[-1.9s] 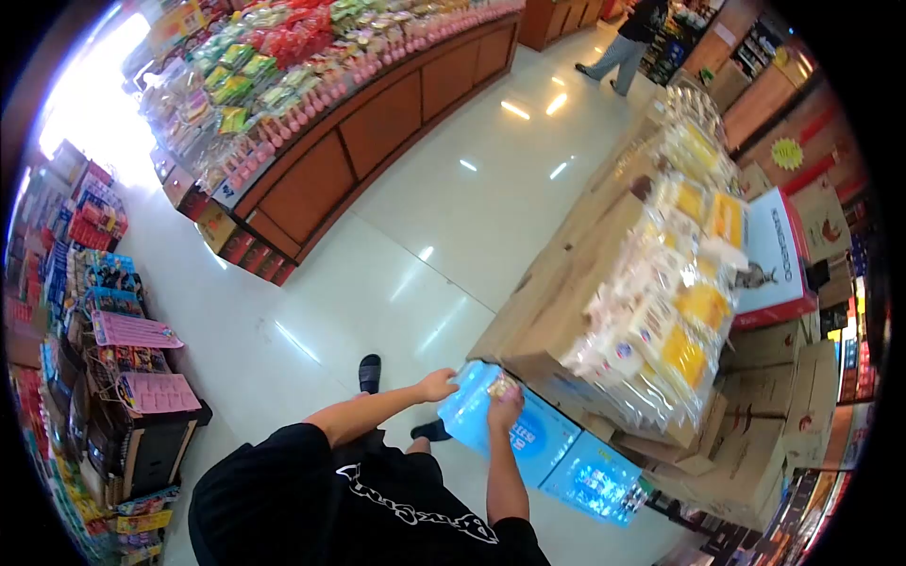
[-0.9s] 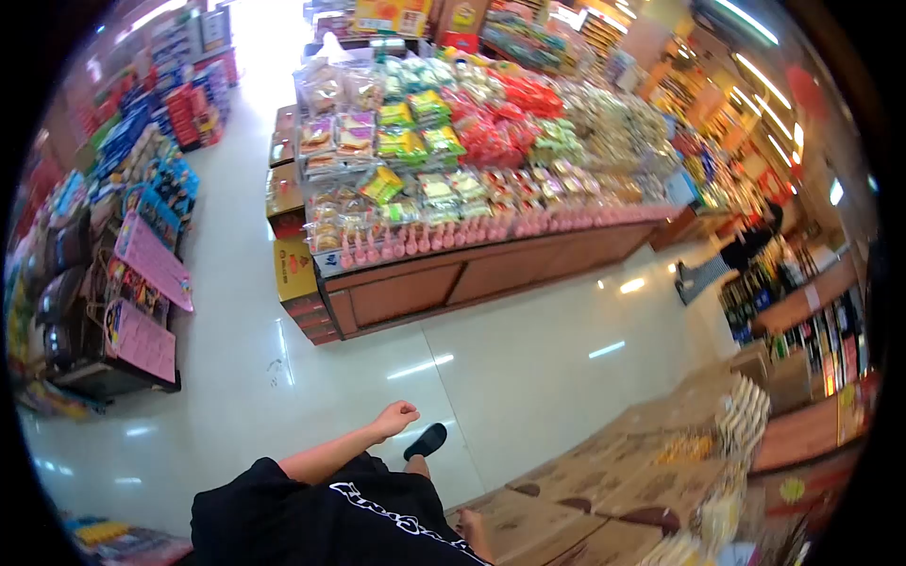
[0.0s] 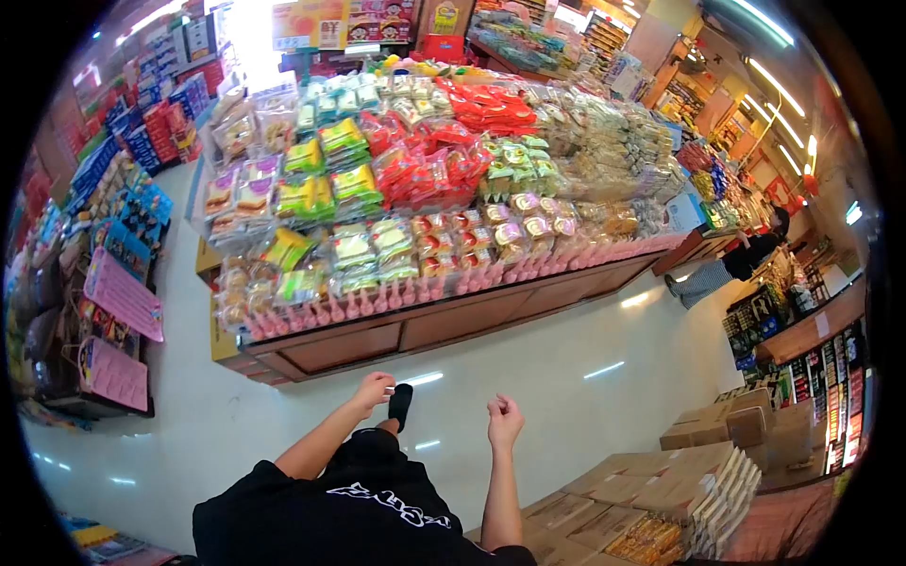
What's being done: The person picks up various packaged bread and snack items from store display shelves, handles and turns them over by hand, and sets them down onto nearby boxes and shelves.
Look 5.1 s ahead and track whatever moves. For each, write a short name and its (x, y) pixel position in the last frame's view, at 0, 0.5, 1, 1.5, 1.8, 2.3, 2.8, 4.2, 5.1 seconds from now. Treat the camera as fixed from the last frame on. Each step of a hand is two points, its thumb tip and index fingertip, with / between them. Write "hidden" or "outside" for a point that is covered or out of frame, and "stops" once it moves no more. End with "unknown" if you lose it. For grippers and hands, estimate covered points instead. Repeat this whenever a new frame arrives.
wrapped swirl cake with pink label: (525, 204) (525, 204) (525, 204) (525, 204) (524, 201) (504, 213) (403, 289) outside outside
left hand: (394, 378)/(393, 380) (447, 296)/(447, 300) (481, 245)/(483, 251) (517, 212)/(506, 215) (518, 208)/(510, 208) (511, 217)/(493, 217) (411, 294)/(392, 302) outside outside
right hand: (492, 402)/(498, 395) (524, 286)/(525, 298) (553, 211)/(554, 223) (537, 199)/(540, 194) (535, 198)/(535, 194) (515, 212)/(514, 208) (415, 285)/(411, 272) outside outside

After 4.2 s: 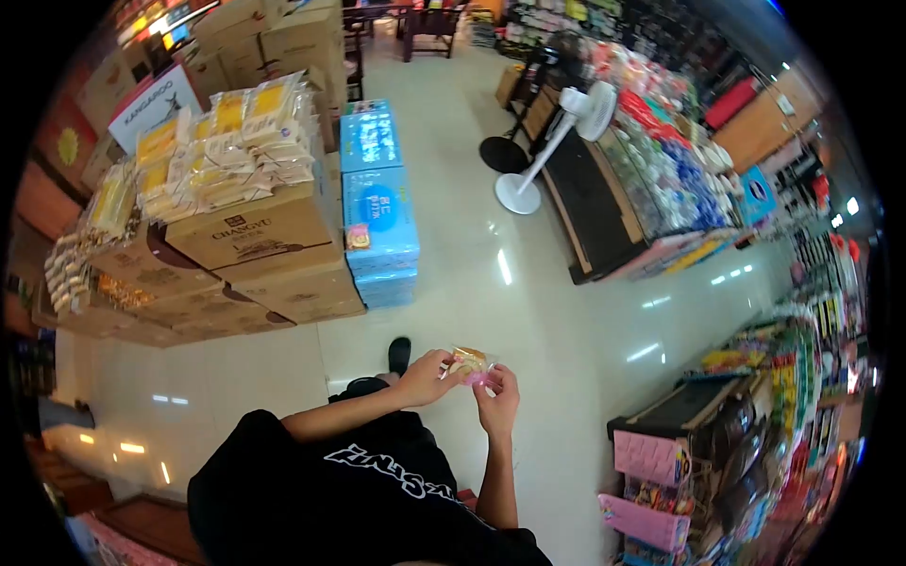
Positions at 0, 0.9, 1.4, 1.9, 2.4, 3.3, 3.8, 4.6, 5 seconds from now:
wrapped swirl cake with pink label: (470, 365) (402, 197) (372, 202) (355, 209) stops
left hand: (464, 376)/(452, 362) (407, 200)/(394, 208) (376, 205)/(370, 215) (375, 205)/(370, 211) (396, 258)/(393, 263) (420, 477)/(417, 474) (337, 510)/(339, 503) outside outside
right hand: (479, 380)/(490, 371) (414, 193)/(413, 188) (377, 194)/(371, 190) (360, 206)/(351, 204) (387, 210)/(376, 204) (375, 371)/(363, 371) (310, 417)/(301, 413) (222, 516)/(213, 512) outside

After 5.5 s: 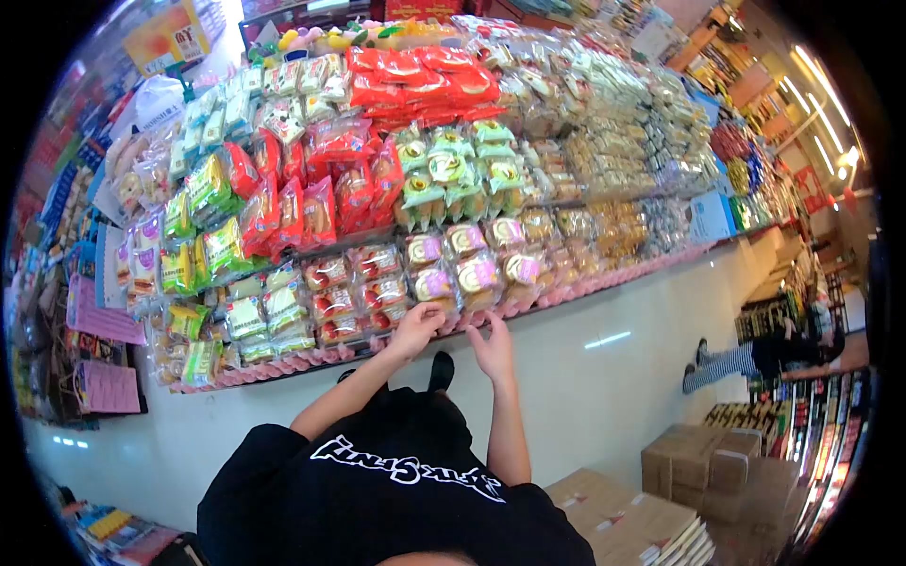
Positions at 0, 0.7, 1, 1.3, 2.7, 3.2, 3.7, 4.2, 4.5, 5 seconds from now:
wrapped swirl cake with pink label: (477, 273) (475, 273) (473, 271) (424, 298) (174, 556) outside outside outside outside outside
left hand: (442, 315)/(440, 306) (477, 284)/(467, 284) (473, 285)/(457, 271) (434, 324)/(399, 307) (185, 557)/outside outside outside outside outside outside
right hand: (469, 328)/(487, 310) (479, 279)/(490, 262) (482, 271)/(487, 261) (433, 299)/(441, 279) (174, 553)/(161, 538) outside outside outside outside outside

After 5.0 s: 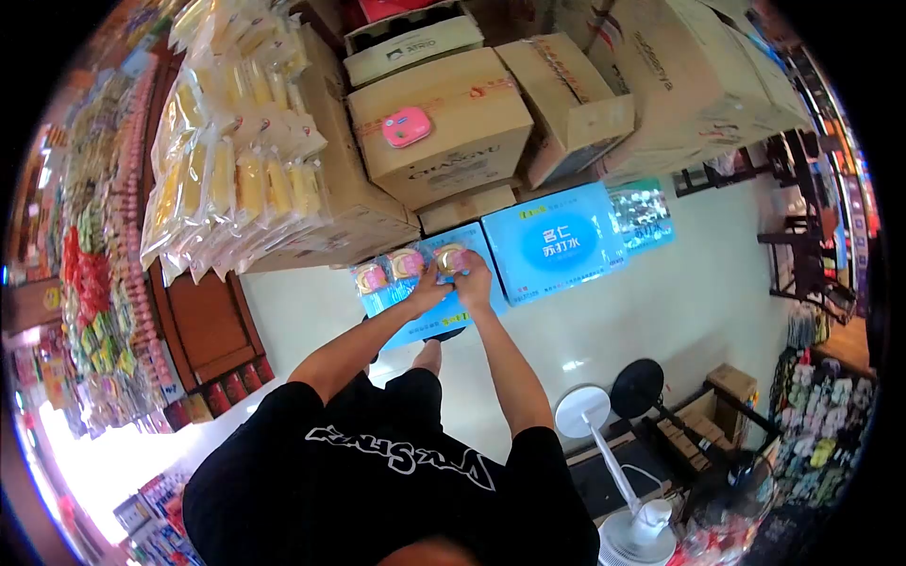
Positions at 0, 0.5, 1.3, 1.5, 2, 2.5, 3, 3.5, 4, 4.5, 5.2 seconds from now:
left hand: (448, 288)/(439, 258) (423, 305)/(409, 275) (257, 402)/(256, 382) (243, 416)/(241, 403) (201, 384)/(202, 370) (146, 304)/(151, 294) (138, 248)/(144, 241) (116, 218)/(121, 214) (107, 200)/(110, 199) (103, 192)/(103, 201) (91, 202)/(87, 216)
right hand: (459, 270)/(463, 252) (455, 261)/(455, 241) (321, 369)/(329, 351) (270, 377)/(274, 358) (239, 351)/(247, 338) (212, 274)/(219, 265) (181, 226)/(188, 217) (136, 198)/(136, 197) (117, 189)/(118, 188) (101, 187)/(103, 183) (94, 203)/(95, 203)

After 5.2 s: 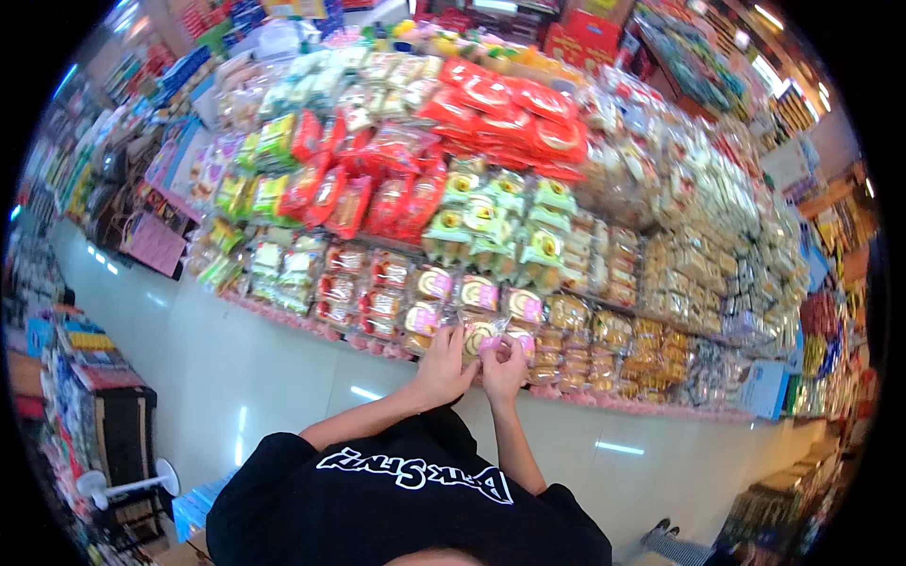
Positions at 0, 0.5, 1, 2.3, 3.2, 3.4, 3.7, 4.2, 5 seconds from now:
wrapped swirl cake with pink label: (483, 338) (290, 367) (192, 417) (124, 463) (149, 534) (153, 539) (156, 539) (160, 543) (201, 565)
left hand: (474, 362)/(460, 324) (288, 392)/(259, 368) (200, 429)/(177, 429) (123, 461)/(124, 475) (145, 528)/(159, 545) (147, 533)/(164, 546) (149, 533)/(167, 543) (149, 540)/(166, 544) (192, 564)/(202, 564)
right hand: (487, 344)/(497, 336) (292, 374)/(303, 361) (197, 418)/(191, 396) (122, 460)/(117, 457) (144, 532)/(148, 539) (147, 539)/(154, 546) (149, 539)/(158, 547) (156, 542)/(164, 552) outside

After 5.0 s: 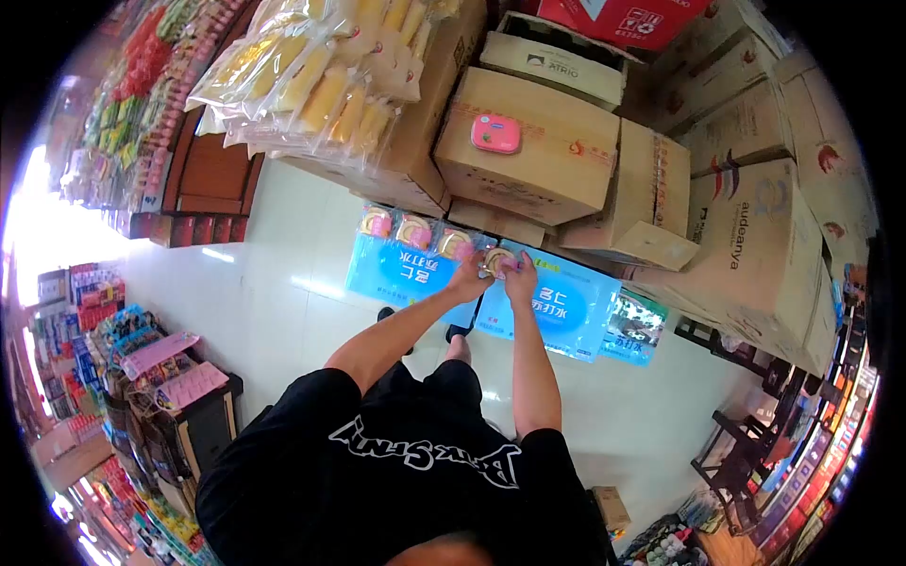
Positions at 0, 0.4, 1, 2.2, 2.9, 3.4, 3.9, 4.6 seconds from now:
left hand: (492, 279)/(482, 249) (447, 310)/(445, 294) (315, 335)/(319, 333) (251, 284)/(261, 292) (236, 239)/(234, 249) (214, 194)/(209, 198) (213, 133)/(214, 133) (207, 80)/(212, 81)
right hand: (503, 266)/(521, 250) (500, 258)/(525, 248) (415, 317)/(437, 306) (343, 328)/(361, 312) (306, 222)/(312, 219) (308, 151)/(309, 151) (302, 99)/(304, 99) (269, 45)/(272, 44)

